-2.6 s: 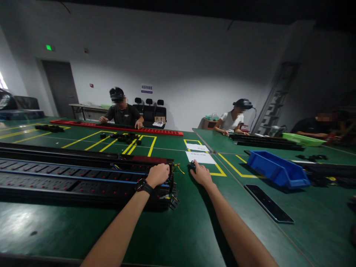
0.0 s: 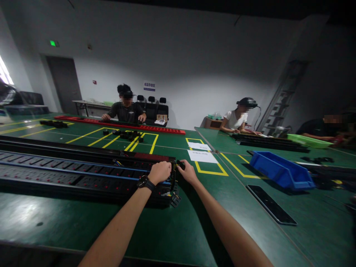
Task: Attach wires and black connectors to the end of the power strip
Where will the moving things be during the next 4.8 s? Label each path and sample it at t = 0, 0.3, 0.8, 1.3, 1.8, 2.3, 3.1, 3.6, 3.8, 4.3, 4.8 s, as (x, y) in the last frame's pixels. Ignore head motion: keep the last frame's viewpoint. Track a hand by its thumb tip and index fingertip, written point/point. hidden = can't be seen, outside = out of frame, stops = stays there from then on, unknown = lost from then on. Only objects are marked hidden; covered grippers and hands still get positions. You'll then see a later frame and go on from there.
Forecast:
black connector with metal terminals: (175, 200) (175, 200) (175, 200) (175, 200) (188, 195) (201, 175) stops
right hand: (179, 167)/(179, 163) (180, 166)/(180, 165) (181, 168)/(181, 162) (185, 183)/(183, 182) (193, 191)/(192, 191) (206, 177)/(209, 183) (175, 200)/(172, 194) (174, 198)/(172, 195) (173, 198)/(170, 195) (173, 193)/(167, 192) (204, 167)/(205, 177)

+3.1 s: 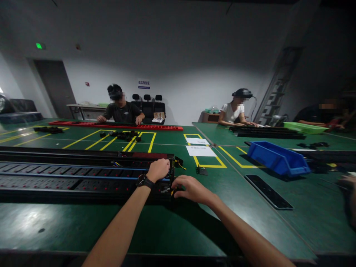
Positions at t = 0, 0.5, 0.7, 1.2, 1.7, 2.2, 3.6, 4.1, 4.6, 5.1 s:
right hand: (175, 196)/(172, 190) (174, 194)/(172, 191) (173, 194)/(170, 192) (173, 189)/(167, 189) (203, 162)/(204, 171) (201, 165)/(203, 169) (214, 164)/(217, 166) unknown

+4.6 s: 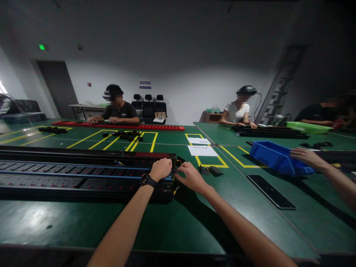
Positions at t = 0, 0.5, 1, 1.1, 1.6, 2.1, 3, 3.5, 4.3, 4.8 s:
small black plastic cap: hidden hidden hidden hidden hidden (177, 165) (216, 161) stops
left hand: (170, 164)/(171, 168) (169, 163)/(170, 166) (169, 163)/(172, 164) (170, 164)/(173, 163) (172, 163)/(173, 163) (172, 163)/(172, 163) (169, 163)/(169, 164) (171, 161)/(171, 161) (179, 160)/(178, 161) (174, 160)/(174, 164)
right hand: (177, 174)/(177, 172) (171, 171)/(171, 172) (200, 156)/(200, 159) (203, 157)/(203, 159) (198, 164)/(195, 161) (177, 168)/(175, 166) (223, 161)/(222, 161) (218, 164)/(218, 165) (188, 163)/(188, 163) (205, 163)/(207, 165)

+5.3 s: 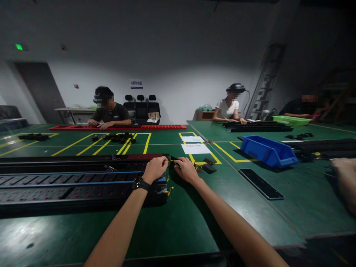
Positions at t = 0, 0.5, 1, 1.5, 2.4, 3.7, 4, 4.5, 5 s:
black plastic connector block: (174, 160) (180, 160) (185, 158) stops
yellow-green wire: (178, 164) (178, 164) (178, 164) (178, 164) (173, 165) (172, 169) (172, 169) (173, 164) (174, 162)
right hand: (176, 165)/(175, 161) (180, 163)/(183, 164) (180, 164)/(182, 166) (178, 165)/(179, 169) (177, 167)/(177, 168) (177, 169)/(176, 171) (176, 169)/(176, 170) (177, 163)/(176, 168) (175, 162)/(175, 166)

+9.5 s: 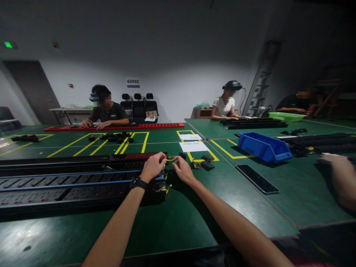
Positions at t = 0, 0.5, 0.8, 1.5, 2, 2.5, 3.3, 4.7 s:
right hand: (173, 163)/(172, 160) (177, 161)/(177, 168) (176, 161)/(175, 165) (174, 164)/(174, 166) (173, 164)/(173, 164) (175, 161)/(174, 167) (175, 160)/(174, 165) (171, 165)/(170, 166)

